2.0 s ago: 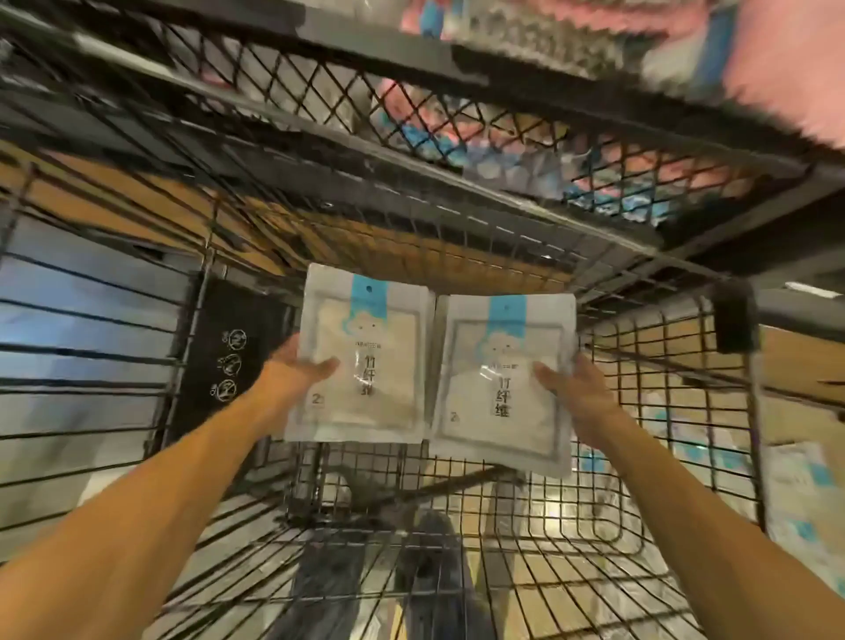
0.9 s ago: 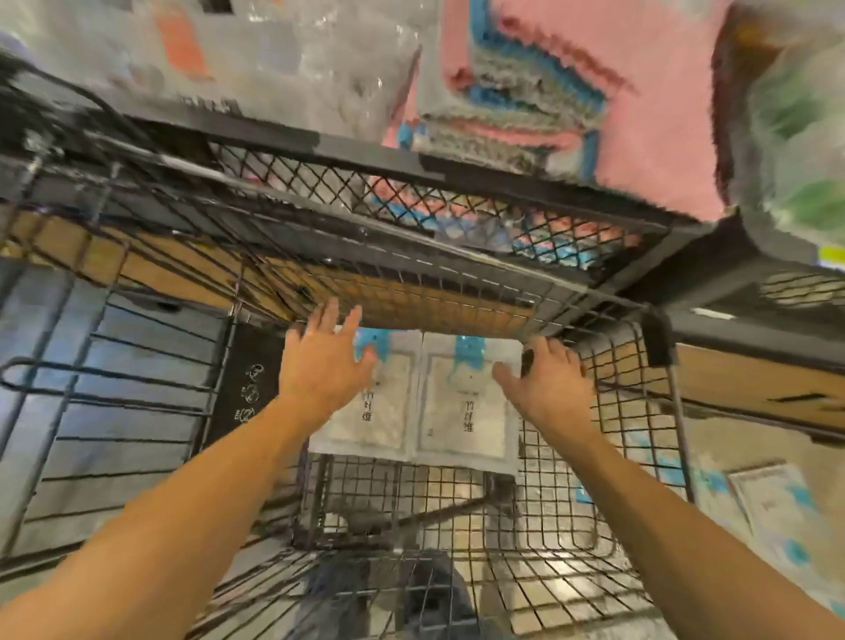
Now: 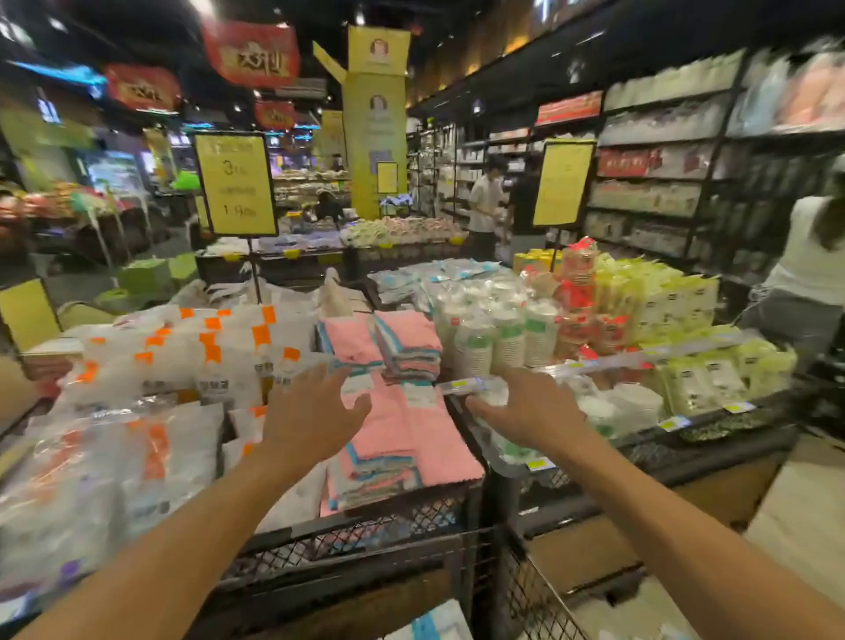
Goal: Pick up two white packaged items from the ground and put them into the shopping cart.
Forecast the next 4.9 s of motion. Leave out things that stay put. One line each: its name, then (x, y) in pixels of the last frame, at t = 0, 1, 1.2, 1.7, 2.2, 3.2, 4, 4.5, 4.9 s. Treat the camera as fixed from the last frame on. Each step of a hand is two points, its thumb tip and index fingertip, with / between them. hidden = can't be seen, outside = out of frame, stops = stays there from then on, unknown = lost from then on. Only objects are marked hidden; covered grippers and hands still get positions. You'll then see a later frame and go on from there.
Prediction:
left hand: (367, 390)/(348, 362) outside outside outside outside outside outside outside outside
right hand: (466, 396)/(490, 373) outside unknown

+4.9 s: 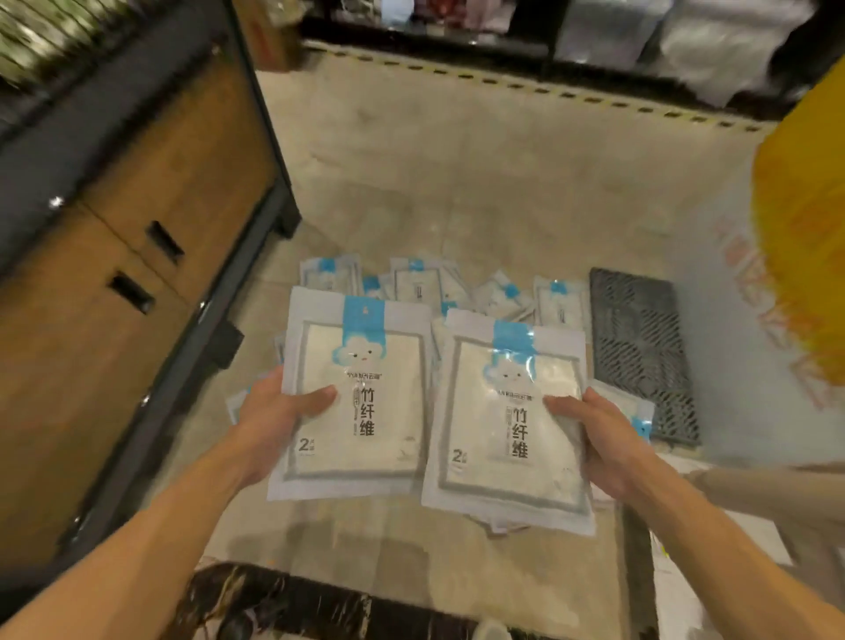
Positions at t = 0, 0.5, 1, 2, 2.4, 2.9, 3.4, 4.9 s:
white cloth packet with blue tab: (354, 396) hidden hidden hidden hidden hidden outside hidden
white cloth packet with blue tab: (511, 422) hidden hidden hidden hidden outside outside outside

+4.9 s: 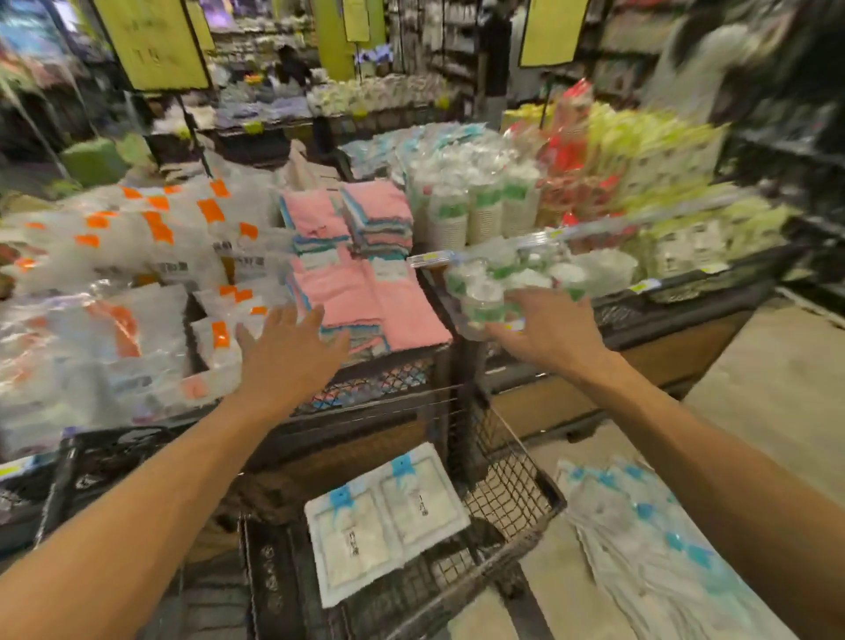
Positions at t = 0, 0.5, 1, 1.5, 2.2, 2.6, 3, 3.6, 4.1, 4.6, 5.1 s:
white cloth packet with blue tab: hidden outside outside outside outside outside outside outside outside outside (695, 390)
left hand: (345, 330)/(319, 304) (575, 407)/(545, 366) (841, 472)/(790, 416) outside outside outside outside outside outside outside (622, 393)/(623, 366)
right hand: (479, 321)/(501, 295) (823, 486)/outside outside outside outside outside outside outside outside outside outside

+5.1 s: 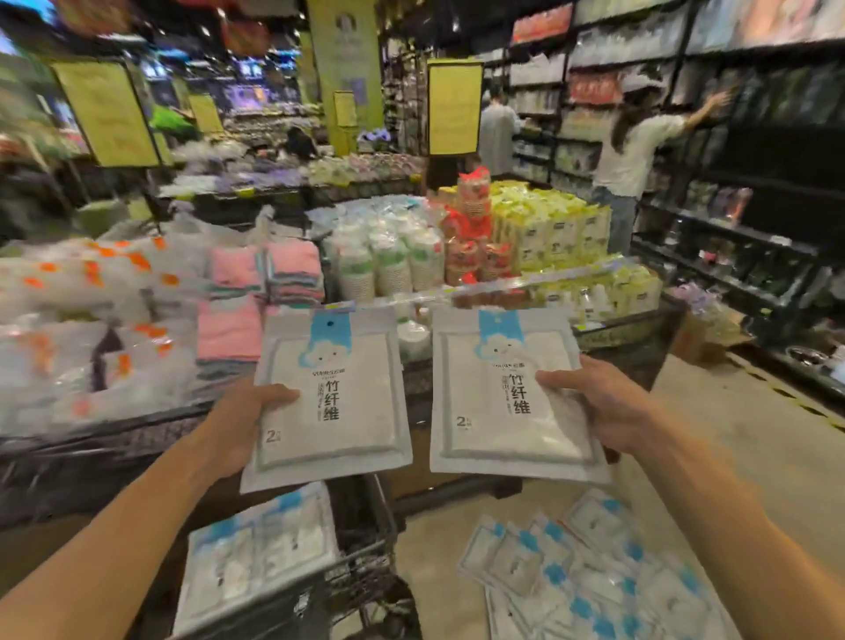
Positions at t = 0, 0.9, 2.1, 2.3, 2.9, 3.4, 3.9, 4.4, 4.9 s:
white cloth packet with blue tab: (330, 399) (79, 508) (212, 566) (214, 568) (201, 565) (201, 565) (201, 565) hidden hidden
white cloth packet with blue tab: (515, 393) (274, 447) (299, 540) stops
left hand: (296, 403)/(310, 384) (50, 523)/(56, 502) (195, 574)/(180, 578) (191, 585)/(176, 572) (181, 484)/(165, 475) (152, 388)/(135, 370) (277, 389)/(279, 361) (484, 469)/(487, 421) (676, 615)/(670, 560)
right hand: (536, 382)/(530, 367) (272, 424)/(278, 413) (297, 526)/(305, 517) (299, 528)/(325, 514) (259, 466)/(282, 447) (250, 385)/(282, 364) (366, 413)/(423, 398) (656, 636)/outside outside

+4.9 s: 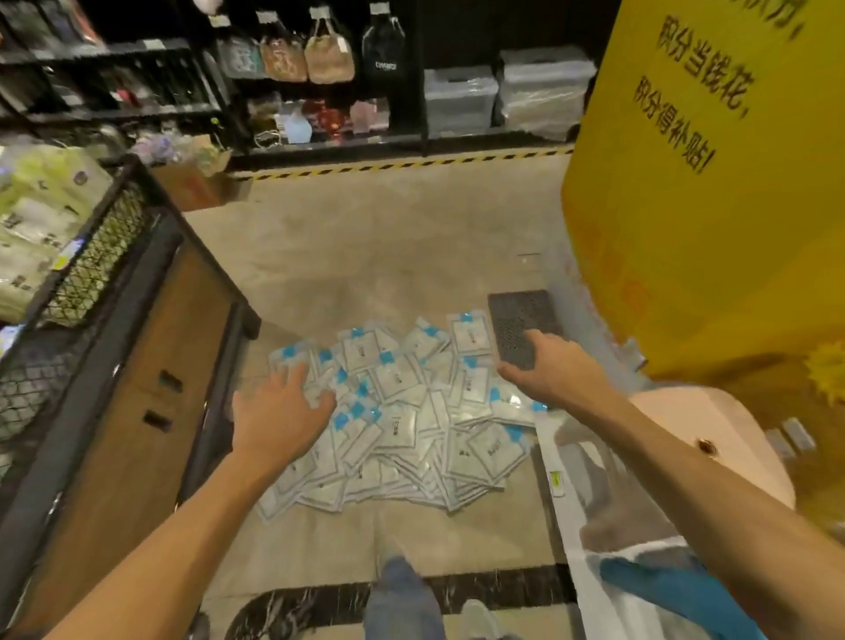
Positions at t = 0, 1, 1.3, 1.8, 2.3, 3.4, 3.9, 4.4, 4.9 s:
white cloth packet with blue tab: (465, 458) (465, 458) (472, 463) (455, 452) (427, 385) outside outside hidden outside
white cloth packet with blue tab: (498, 449) (498, 449) (502, 451) (500, 460) (501, 407) (235, 300) outside outside outside
left hand: (332, 388)/(303, 360) (459, 436)/(458, 419) (475, 452)/(471, 434) (460, 440)/(456, 435) (414, 387)/(413, 376) outside unknown
right hand: (491, 362)/(523, 334) (502, 453)/(519, 457) (505, 449)/(526, 468) (507, 463)/(511, 460) (511, 404)/(514, 397) (230, 263)/(223, 250) outside outside outside

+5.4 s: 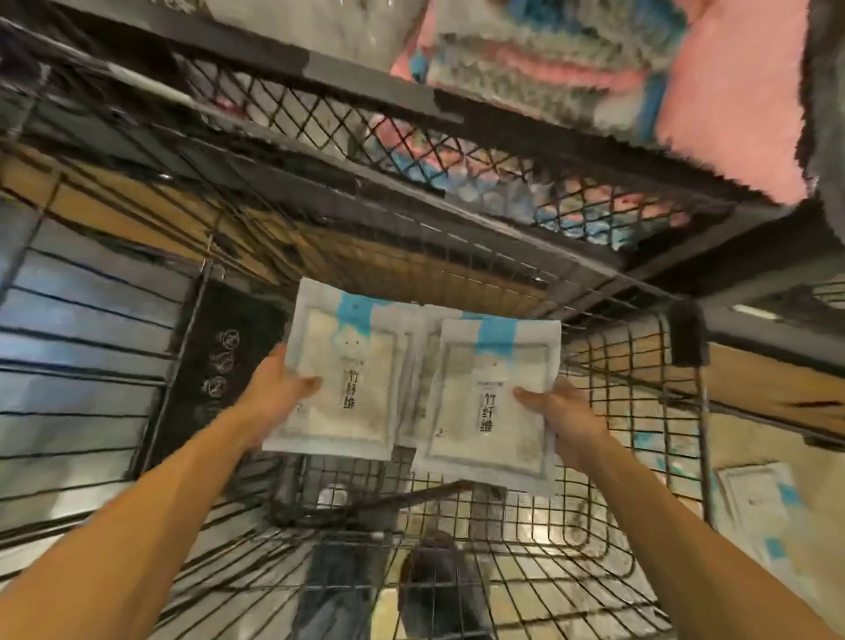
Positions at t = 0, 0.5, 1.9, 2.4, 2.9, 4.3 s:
white cloth packet with blue tab: (346, 372) (363, 374) hidden hidden hidden hidden
white cloth packet with blue tab: (490, 402) (463, 394) (463, 394) hidden hidden hidden
left hand: (318, 385)/(311, 361) (343, 380)/(325, 339) unknown
right hand: (512, 400)/(515, 389) (474, 388)/(534, 367) unknown

